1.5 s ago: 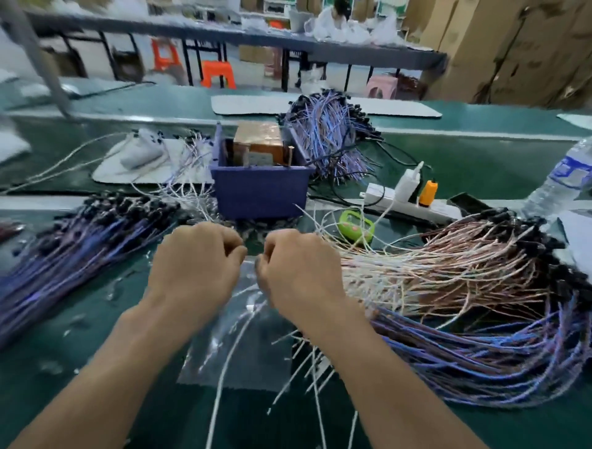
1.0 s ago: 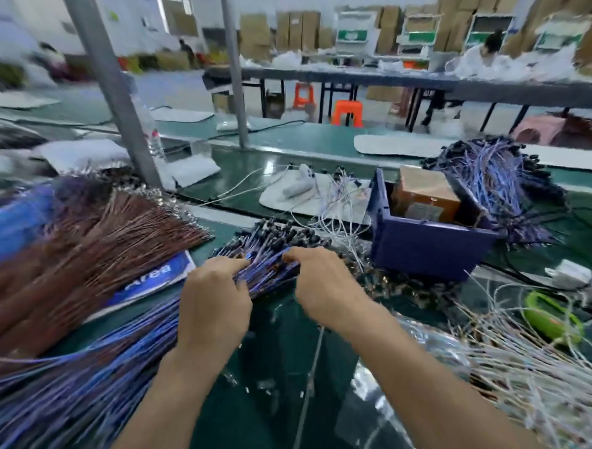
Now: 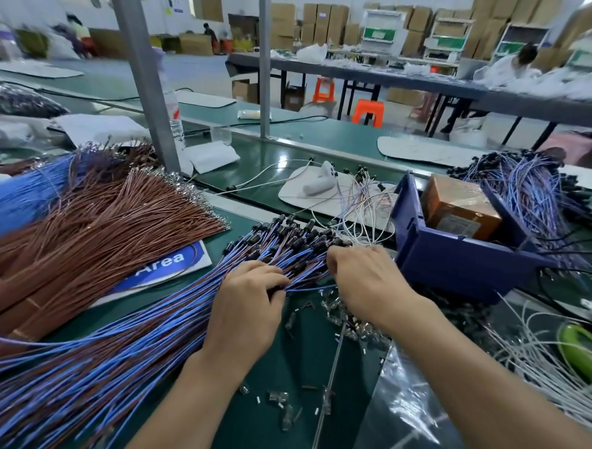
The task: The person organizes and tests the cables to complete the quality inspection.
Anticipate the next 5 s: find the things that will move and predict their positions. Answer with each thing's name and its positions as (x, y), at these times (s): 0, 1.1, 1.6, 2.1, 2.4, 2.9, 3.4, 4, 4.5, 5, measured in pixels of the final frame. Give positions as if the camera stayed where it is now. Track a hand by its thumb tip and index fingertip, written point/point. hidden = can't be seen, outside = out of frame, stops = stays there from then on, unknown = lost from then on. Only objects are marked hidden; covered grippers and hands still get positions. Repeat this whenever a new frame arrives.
blue and brown cable with black lamp socket: (291, 290) (439, 316) (437, 330) (451, 379) (443, 338) (429, 360) (462, 398) (430, 362) (490, 347) (491, 351)
clear plastic zip bag: (412, 403) (412, 403) (412, 403) (412, 403) (412, 403) (361, 440) (339, 391) stops
left hand: (282, 292)/(290, 285) (343, 304)/(358, 302) (431, 309)/(433, 302) (436, 287)/(425, 283) (455, 327)/(455, 310) (378, 409)/(381, 373) (447, 325)/(450, 309) (412, 267)/(428, 270) (447, 242)/(460, 253) (447, 254)/(459, 259)
right hand: (355, 274)/(333, 274) (577, 261)/(567, 303) (431, 299)/(424, 333) (461, 296)/(447, 314) (481, 289)/(462, 292) (513, 292)/(492, 290) (481, 291)/(474, 303) (506, 278)/(494, 279) (565, 260)/(570, 260) (556, 254)/(560, 263)

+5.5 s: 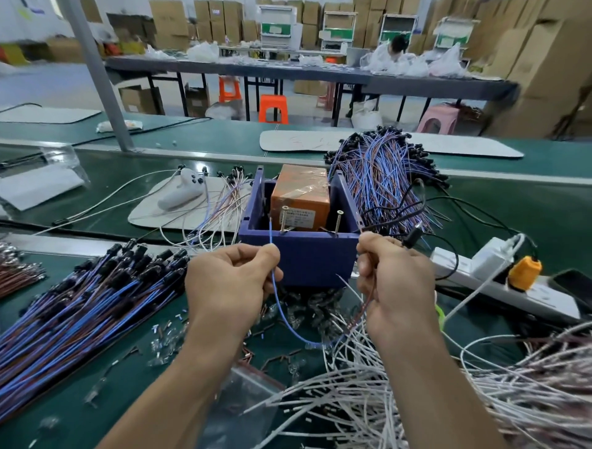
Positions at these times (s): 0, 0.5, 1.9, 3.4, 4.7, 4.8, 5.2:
blue and brown cable with black lamp socket: (316, 345) (312, 339) (315, 348) (306, 345) (293, 352) (294, 348) (300, 326)
left hand: (273, 245)/(279, 250) (271, 242)/(276, 251) (284, 250)/(288, 258) (282, 245)/(285, 257) (274, 244)/(271, 258) (270, 243)/(272, 256) (257, 237)/(258, 258)
right hand: (358, 239)/(362, 241) (360, 244)/(368, 239) (350, 252)/(364, 241) (349, 252)/(360, 261) (321, 271)/(339, 278) (312, 277)/(324, 285) (297, 280)/(305, 294)

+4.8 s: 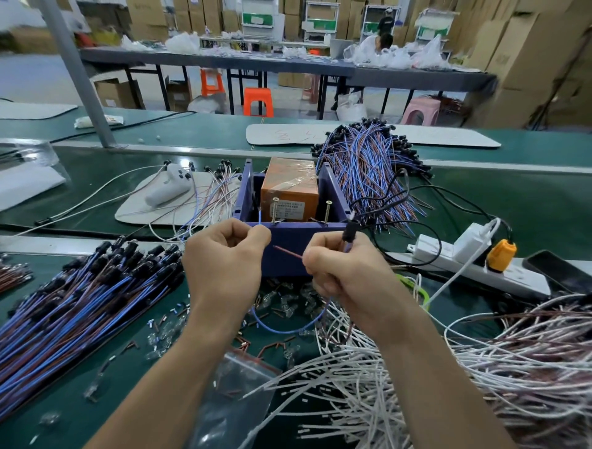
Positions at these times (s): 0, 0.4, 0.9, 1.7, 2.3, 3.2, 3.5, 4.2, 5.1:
blue and brown cable with black lamp socket: (289, 332) (294, 312) (255, 300) (276, 312) (268, 302) (123, 225) (62, 297) hidden hidden
left hand: (262, 233)/(264, 247) (249, 228)/(251, 249) (232, 235)/(238, 234) (293, 266)/(294, 234) (300, 266)/(303, 236) (67, 192)/(115, 196) (29, 278)/(35, 319) (60, 311)/(74, 304) (137, 249)/(128, 239)
right hand: (303, 265)/(315, 271) (290, 268)/(297, 281) (267, 296)/(280, 298) (276, 260)/(263, 255) (277, 265)/(268, 257) (178, 235)/(146, 247) (79, 300)/(71, 318) (80, 328)/(53, 326) (154, 292)/(129, 274)

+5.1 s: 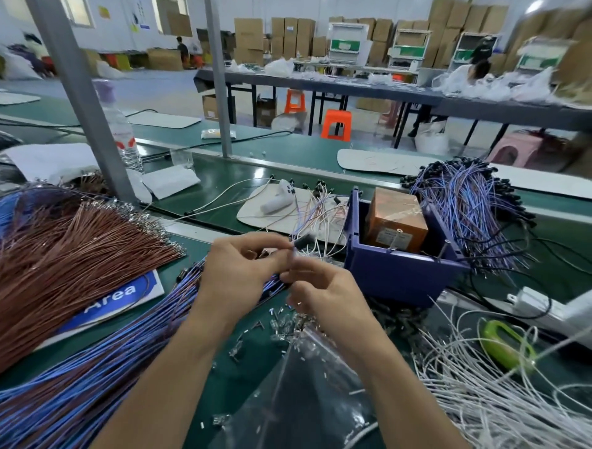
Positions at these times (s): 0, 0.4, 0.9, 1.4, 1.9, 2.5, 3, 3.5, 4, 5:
blue and brown cable with black lamp socket: (282, 273) (363, 292) (404, 331) (385, 444) outside outside (370, 437) (373, 437) (423, 391) (421, 360)
left hand: (292, 253)/(293, 244) (338, 297)/(343, 295) (317, 277)/(314, 279) (391, 324)/(383, 328) (345, 285)/(347, 288) (372, 318)/(377, 315) (370, 304)/(367, 305) (396, 344)/(388, 324) (367, 291)/(390, 291) (384, 245)/(381, 258)
right hand: (293, 288)/(280, 270) (411, 266)/(404, 264) (479, 298)/(468, 298) (366, 344)/(369, 335) (384, 332)/(396, 342) (374, 333)/(379, 343) (369, 338)/(368, 340) (370, 342)/(371, 345) (451, 294)/(459, 298) (440, 293)/(437, 285)

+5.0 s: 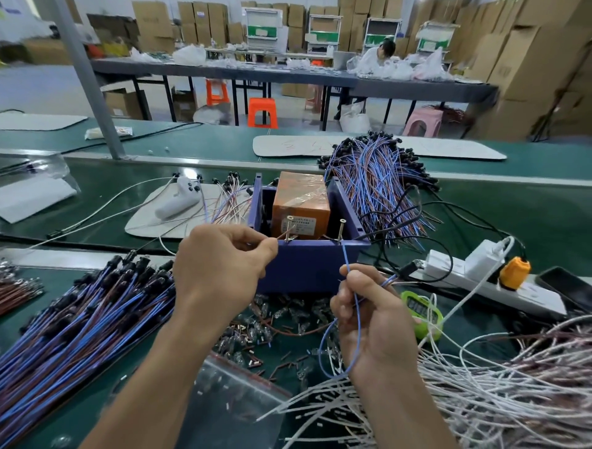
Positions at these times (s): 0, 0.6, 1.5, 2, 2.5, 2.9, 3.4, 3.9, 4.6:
blue and brown cable with black lamp socket: (326, 361) (325, 362) (333, 330) (349, 364) (391, 387) outside outside hidden hidden
left hand: (276, 237)/(273, 253) (266, 240)/(264, 253) (263, 238)/(261, 252) (317, 263)/(327, 268) (302, 270)/(306, 278) outside outside outside (134, 370)/(138, 323)
right hand: (339, 280)/(337, 271) (338, 277)/(340, 274) (351, 262)/(357, 274) (325, 268)/(326, 278) (575, 322)/(524, 332) outside outside outside (186, 332)/(215, 354)

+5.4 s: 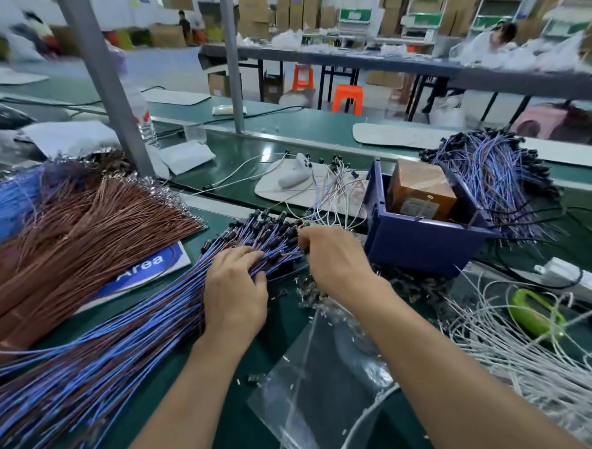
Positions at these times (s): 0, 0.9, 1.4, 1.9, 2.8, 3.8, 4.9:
blue and brown cable with black lamp socket: (273, 259) (402, 289) (422, 350) (400, 381) (407, 354) (423, 319) (426, 317)
left hand: (259, 269)/(257, 248) (289, 274)/(296, 260) (369, 268)/(384, 269) (420, 265)/(418, 265) (388, 252)/(396, 258) (412, 228)/(424, 244) (416, 226)/(428, 243)
right hand: (328, 250)/(308, 253) (530, 220)/(520, 197) (413, 292)/(401, 280) (392, 288)/(395, 293) (432, 272)/(438, 281) (469, 249)/(476, 261) (470, 247)/(475, 260)

